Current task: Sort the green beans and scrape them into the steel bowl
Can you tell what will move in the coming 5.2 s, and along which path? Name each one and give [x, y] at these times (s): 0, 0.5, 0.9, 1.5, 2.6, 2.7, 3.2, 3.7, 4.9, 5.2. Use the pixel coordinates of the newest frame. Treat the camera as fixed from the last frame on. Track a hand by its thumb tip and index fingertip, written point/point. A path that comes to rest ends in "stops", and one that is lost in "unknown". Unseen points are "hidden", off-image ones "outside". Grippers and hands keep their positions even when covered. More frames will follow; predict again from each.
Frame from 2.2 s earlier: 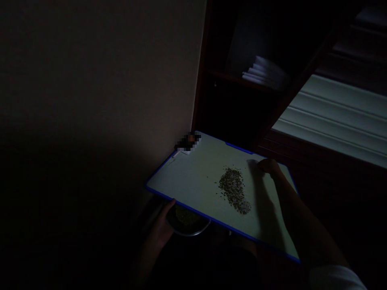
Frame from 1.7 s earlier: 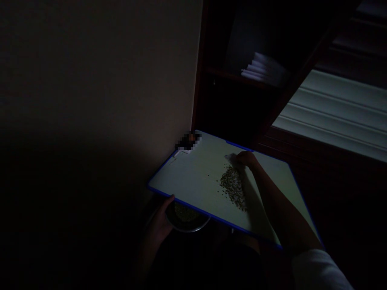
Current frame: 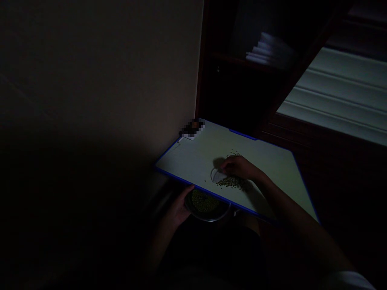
steel bowl: [207, 205] [205, 203] [205, 203] [204, 201] [193, 194] stops
clear plastic scraper: [218, 176] [206, 167] [212, 177] [211, 170] [220, 176] [218, 175] [221, 183] [217, 187] [208, 159] [211, 161]
left hand: [195, 187]/[198, 186] [192, 186]/[195, 184] [190, 186]/[194, 185] [190, 182]/[195, 181] [179, 176]/[186, 175] [179, 176]/[186, 175] [177, 175]/[183, 175] [177, 175]/[183, 176] [178, 175]/[186, 177] [176, 173]/[186, 175]
right hand: [222, 170]/[221, 169] [209, 162]/[208, 160] [210, 170]/[209, 169] [210, 164]/[208, 162] [224, 170]/[224, 170] [222, 169]/[222, 169] [225, 174]/[224, 176] [220, 180]/[220, 184] [211, 153]/[208, 150] unknown

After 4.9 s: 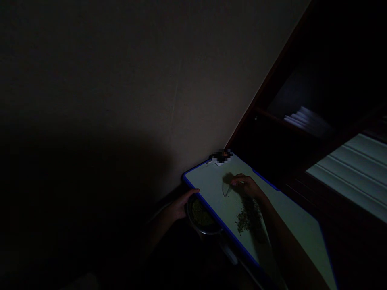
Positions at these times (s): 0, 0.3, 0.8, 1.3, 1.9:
clear plastic scraper: [227, 188] [230, 192] [234, 197] [238, 212] [266, 212]

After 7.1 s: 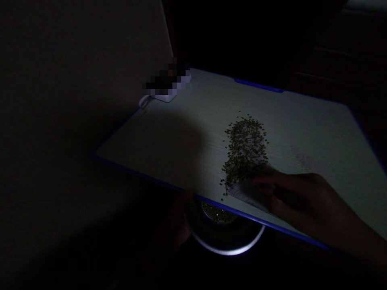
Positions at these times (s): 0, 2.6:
clear plastic scraper: [248, 193] [254, 185]
right hand: [267, 196]/[251, 188] [278, 189]/[266, 183]

